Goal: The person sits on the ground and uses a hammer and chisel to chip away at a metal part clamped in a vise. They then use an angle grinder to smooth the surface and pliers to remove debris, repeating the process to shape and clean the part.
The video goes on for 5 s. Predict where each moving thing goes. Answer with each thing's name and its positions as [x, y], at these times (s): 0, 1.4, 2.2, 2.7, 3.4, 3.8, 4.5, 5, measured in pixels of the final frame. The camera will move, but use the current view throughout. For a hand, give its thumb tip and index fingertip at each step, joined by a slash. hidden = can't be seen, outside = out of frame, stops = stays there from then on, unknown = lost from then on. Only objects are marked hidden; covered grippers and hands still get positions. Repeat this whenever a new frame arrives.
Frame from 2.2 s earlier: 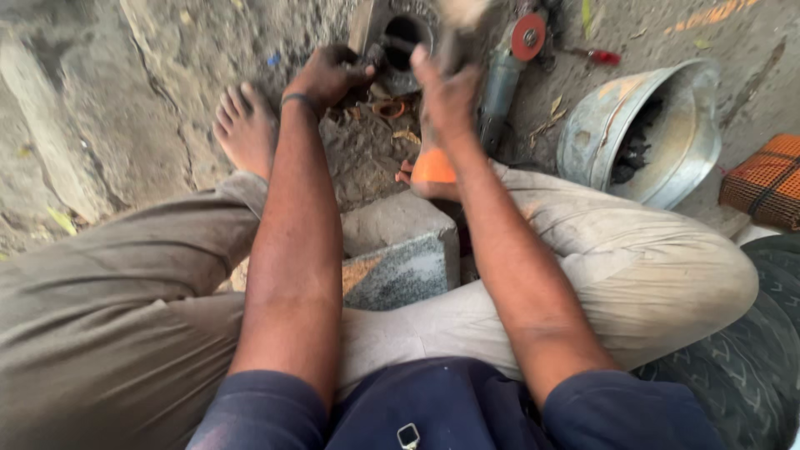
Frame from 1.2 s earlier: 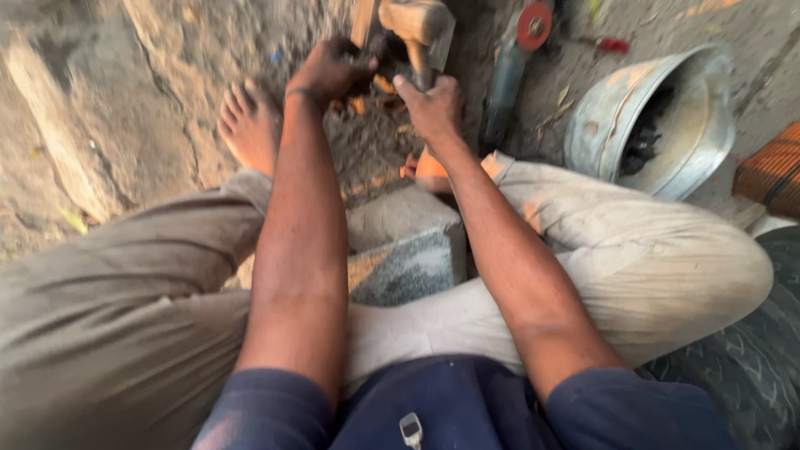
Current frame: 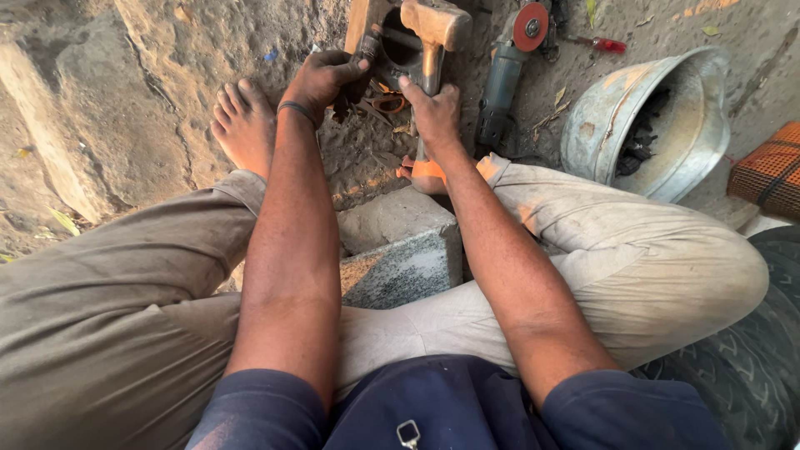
metal-handled hammer: [431, 60] [448, 37] [412, 66] [440, 63] [415, 78] [419, 85] [392, 91] [392, 91]
motor armature: [359, 65] [364, 70] [363, 71] [364, 67] [362, 65] [375, 65] outside outside
left hand: [372, 60]/[367, 67] [376, 80]/[373, 70] [382, 84]/[369, 61] [382, 85]/[371, 71] [379, 80]/[371, 73] [386, 87]/[378, 55] [427, 18]/outside outside
right hand: [401, 74]/[425, 87] [416, 54]/[425, 75] [405, 81]/[422, 84] [406, 74]/[418, 81] [391, 101]/[403, 108] [392, 111]/[406, 121] outside outside

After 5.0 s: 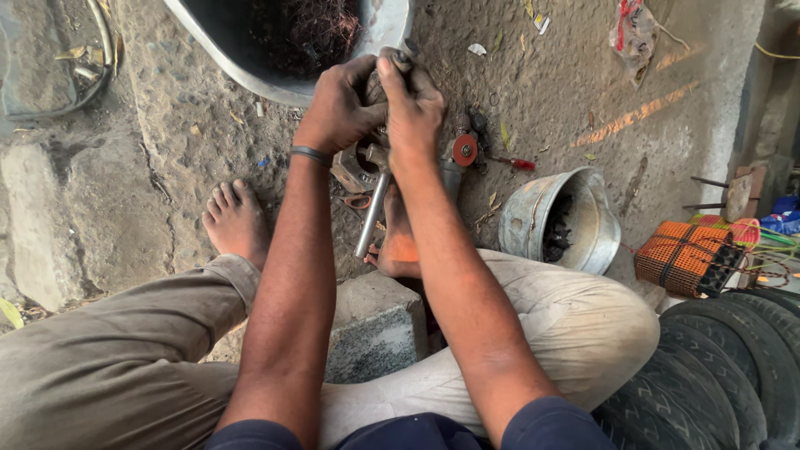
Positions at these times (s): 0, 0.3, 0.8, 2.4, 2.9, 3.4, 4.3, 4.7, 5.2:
motor armature: [380, 82] [359, 60] [353, 73] hidden hidden hidden [326, 88] [351, 69] [357, 52]
red-handled pliers: hidden hidden hidden hidden hidden hidden [371, 217] [488, 127] [525, 87]
left hand: [392, 100]/[385, 71] [372, 77]/[356, 54] [382, 92]/[357, 49] unknown
right hand: [385, 63]/[385, 50] [357, 43]/[357, 37] [368, 55]/[348, 39] [307, 241]/[319, 223] [357, 256]/[365, 233] [329, 230]/[334, 208] [365, 161]/[369, 171] [455, 176]/[446, 168] [493, 154]/[484, 138]

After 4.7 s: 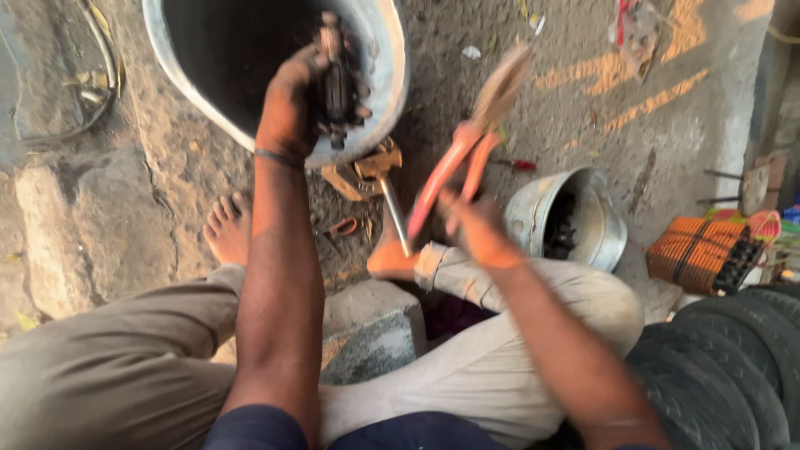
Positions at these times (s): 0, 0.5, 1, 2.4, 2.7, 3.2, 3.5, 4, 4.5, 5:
motor armature: [336, 85] [342, 69] [365, 82] [326, 88] [330, 93] [338, 94] [339, 107] [323, 95] stops
red-handled pliers: [472, 135] [502, 97] [420, 126] [392, 96] [389, 106] [385, 123] [388, 135] [390, 99] [385, 113] [391, 114]
left hand: [319, 60]/[346, 52] [351, 75]/[353, 52] [386, 108]/[371, 61] [356, 107]/[342, 73] [353, 107]/[332, 45] [352, 111]/[342, 55] [358, 127]/[356, 74] [347, 104]/[334, 75] [355, 121]/[345, 67] [351, 121]/[340, 63]
right hand: [443, 184]/[434, 177] [474, 163]/[465, 148] [411, 169]/[413, 135] [416, 135]/[396, 122] [415, 144]/[388, 110] [404, 169]/[402, 161] [400, 182]/[392, 171] [402, 135]/[392, 116] [397, 121]/[400, 108] [404, 130]/[410, 127]

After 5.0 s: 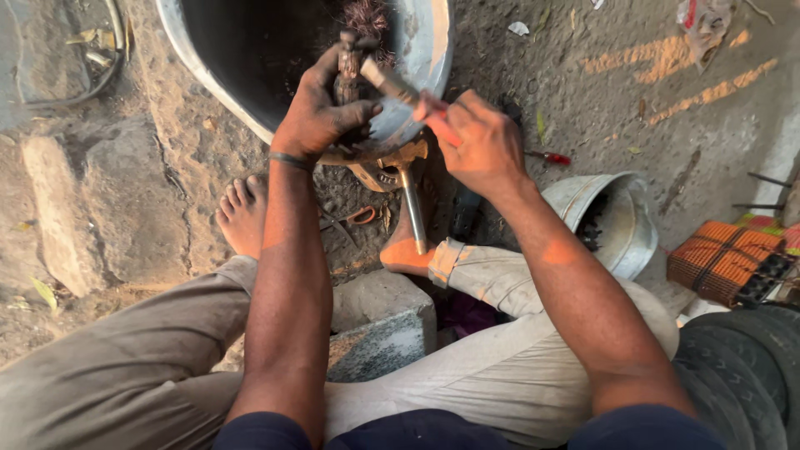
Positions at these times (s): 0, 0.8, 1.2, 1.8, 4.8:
motor armature: [350, 87] [353, 96] [354, 107] [346, 112] [335, 99]
red-handled pliers: [425, 106] [433, 83] [423, 102] [418, 117] [370, 195]
orange-handled scissors: [342, 220] [342, 220] [342, 220] [342, 220] [328, 230]
left hand: [381, 115]/[374, 46] [380, 121]/[372, 52] [374, 126]/[368, 88] [368, 132]/[365, 105] [294, 56]/[318, 59]
right hand: [438, 126]/[445, 122] [454, 113]/[439, 71] [458, 140]/[438, 97] [446, 153]/[446, 142] [352, 249]/[345, 231]

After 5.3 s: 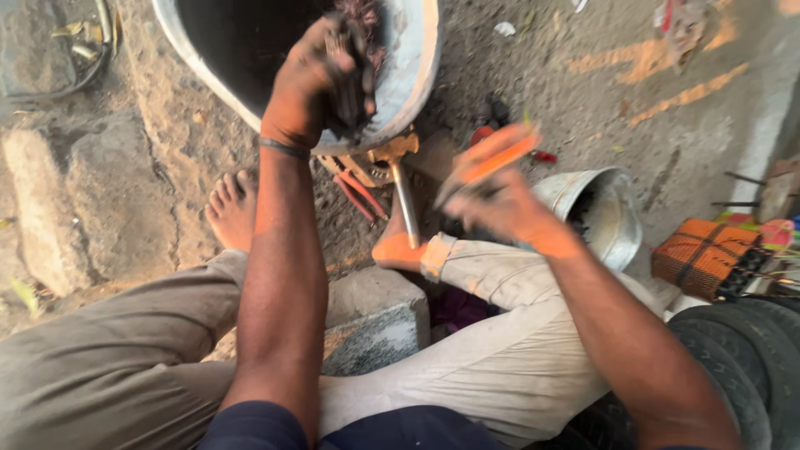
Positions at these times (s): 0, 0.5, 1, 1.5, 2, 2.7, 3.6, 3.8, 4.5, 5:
motor armature: [349, 81] [393, 97] [412, 125] [421, 101] [423, 34] outside outside outside outside [377, 9]
red-handled pliers: [355, 190] [355, 190] [355, 190] [355, 190] [355, 190] [355, 190] [341, 179] [339, 177] [366, 215] [592, 96]
orange-handled scissors: [488, 160] [529, 99] [507, 82] [502, 48] outside [305, 190] [310, 233] stops
left hand: [339, 44]/[359, 41] [415, 113]/[406, 107] [437, 140]/[444, 132] [447, 122]/[446, 105] [444, 51]/[453, 21] outside outside outside outside outside
right hand: [448, 203]/[447, 197] [460, 105]/[456, 93] [457, 111]/[453, 106] [462, 76]/[453, 82] [468, 5]/outside [311, 233]/[323, 216] [352, 209]/[358, 178] [354, 211]/[340, 172] [369, 215]/[378, 222] [573, 171]/[571, 122]

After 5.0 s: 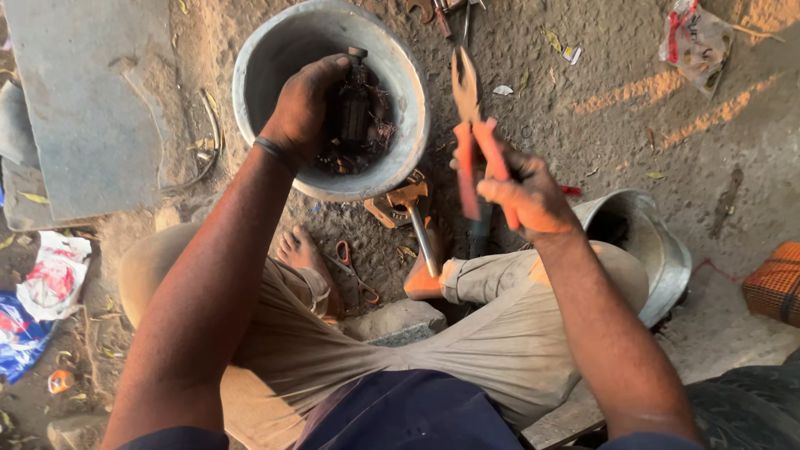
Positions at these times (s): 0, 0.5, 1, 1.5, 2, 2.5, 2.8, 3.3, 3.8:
motor armature: [354, 110] [355, 90] [368, 73] [357, 84] [356, 92] [359, 90] [365, 102] [364, 112] [372, 118]
red-handled pliers: [475, 138] [431, 125] [415, 135] [405, 139] [415, 124] [416, 144] [417, 139] [410, 150] [410, 160]
left hand: [339, 60]/[363, 64] [368, 84]/[377, 72] [386, 60]/[393, 54] [375, 83]/[380, 75] [372, 110]/[380, 69] [371, 118]/[380, 66] [370, 124]/[383, 73] [370, 149]/[380, 89] [377, 137]/[385, 100]
right hand: [492, 188]/[484, 155] [420, 163]/[428, 181] [427, 170]/[426, 135] [425, 187]/[413, 135] [441, 183]/[416, 127] [438, 211]/[403, 158] [447, 208]/[404, 162] [432, 229]/[400, 222] [426, 241]/[383, 213]

